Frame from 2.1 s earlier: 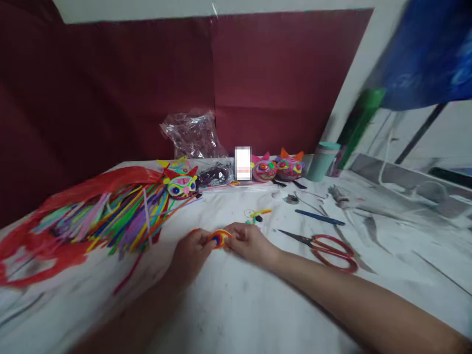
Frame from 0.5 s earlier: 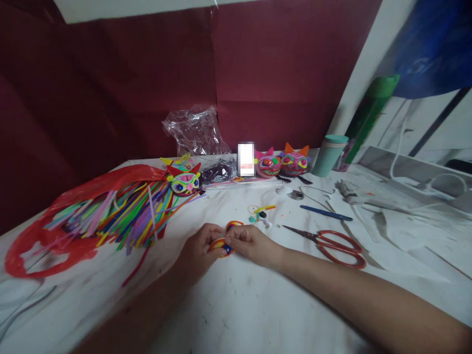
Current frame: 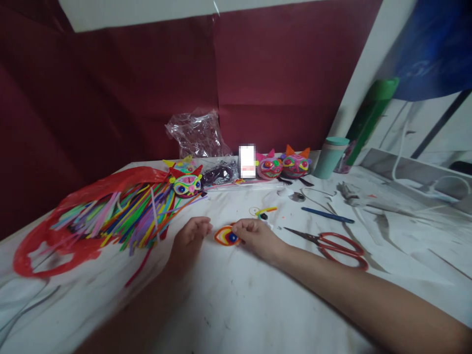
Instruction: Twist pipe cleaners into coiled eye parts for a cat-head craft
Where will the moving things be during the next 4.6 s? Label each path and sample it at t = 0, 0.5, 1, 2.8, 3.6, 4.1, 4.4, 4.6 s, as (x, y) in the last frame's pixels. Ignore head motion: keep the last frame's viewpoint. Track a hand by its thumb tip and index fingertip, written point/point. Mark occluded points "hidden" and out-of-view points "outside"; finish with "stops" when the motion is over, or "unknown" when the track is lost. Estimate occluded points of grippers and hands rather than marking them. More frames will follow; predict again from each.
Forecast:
orange and yellow coiled eye with blue bead: (226, 236) (228, 235) (210, 230) (214, 226) stops
left hand: (207, 225)/(210, 222) (212, 232)/(211, 243) (202, 227)/(201, 236) (205, 226)/(207, 221) (214, 242)/(216, 239) (210, 227)/(200, 242) unknown
right hand: (230, 227)/(233, 237) (231, 226)/(236, 237) (258, 192)/(257, 198) (271, 214)/(265, 216) (253, 219)/(247, 218) (253, 207)/(255, 208) (257, 200)/(260, 204) (258, 200)/(261, 206)

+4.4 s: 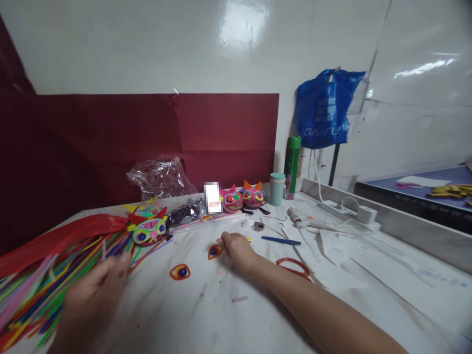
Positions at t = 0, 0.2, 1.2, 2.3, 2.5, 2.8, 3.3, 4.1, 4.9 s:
right hand: (219, 241)/(223, 244) (220, 240)/(224, 245) (219, 256)/(216, 256) (215, 266)/(212, 264) stops

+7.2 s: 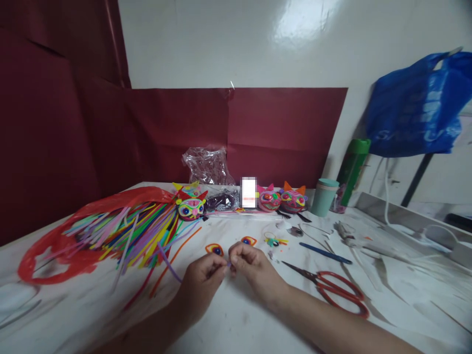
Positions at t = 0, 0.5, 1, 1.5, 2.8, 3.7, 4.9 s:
left hand: (225, 265)/(226, 271) (220, 274)/(223, 283) (224, 265)/(224, 273) (229, 269)/(222, 278) (222, 263)/(219, 274) (217, 266)/(219, 273) (221, 267)/(225, 276)
right hand: (231, 255)/(233, 263) (231, 270)/(229, 280) (226, 258)/(227, 264) (234, 270)/(233, 276) (226, 261)/(227, 263) (227, 266)/(226, 270) (231, 263)/(231, 271)

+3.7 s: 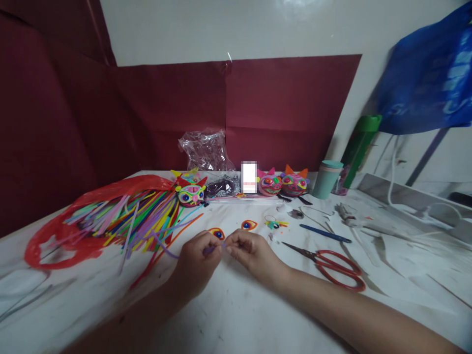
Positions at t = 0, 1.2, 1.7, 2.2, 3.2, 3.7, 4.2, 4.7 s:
purple pipe cleaner: (178, 259) (181, 256) (181, 251) (184, 252) (186, 251) (182, 252) (184, 251) (189, 250)
left hand: (217, 249)/(219, 256) (221, 250)/(225, 258) (218, 248)/(220, 256) (222, 251)/(225, 259) (222, 253)/(225, 263) (221, 247)/(223, 255) (221, 250)/(223, 259) (225, 262)/(229, 271)
right hand: (227, 249)/(226, 252) (230, 246)/(230, 253) (225, 248)/(224, 251) (232, 249)/(231, 255) (233, 252)/(230, 259) (226, 248)/(226, 249) (233, 252)/(230, 258) (255, 209)/(254, 211)

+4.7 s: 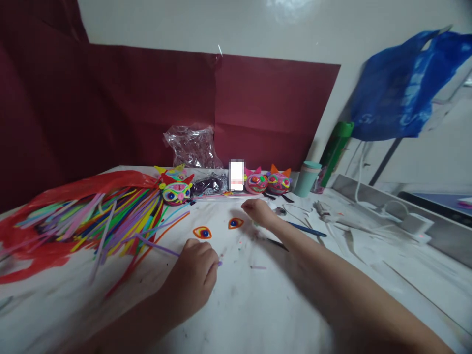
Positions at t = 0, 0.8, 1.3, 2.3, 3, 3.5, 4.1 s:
purple pipe cleaner: (173, 253) (177, 250) (171, 265) (184, 265) (194, 270) (190, 266) (187, 271)
left hand: (212, 262)/(216, 271) (216, 261)/(217, 274) (218, 254)/(217, 262) (223, 270)/(224, 280) (230, 271)/(228, 279) stops
right hand: (243, 207)/(241, 209) (275, 204)/(274, 202) (233, 243)/(230, 246) (234, 275)/(233, 281) (238, 272)/(236, 277) (237, 273)/(230, 272) (238, 268)/(238, 277)

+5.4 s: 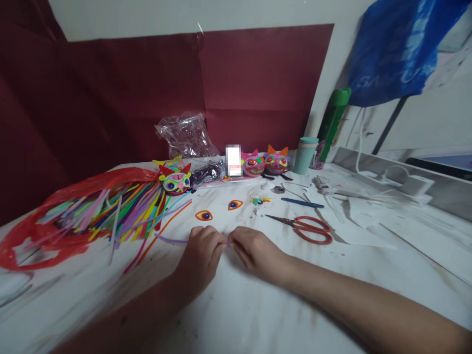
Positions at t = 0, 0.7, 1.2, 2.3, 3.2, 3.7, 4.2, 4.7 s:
right hand: (233, 245)/(230, 252) (228, 243)/(228, 248) (234, 248)/(230, 255) (233, 242)/(232, 248) (228, 237)/(233, 245) (231, 250)/(231, 255) (226, 239)/(230, 248) (235, 248)/(231, 255)

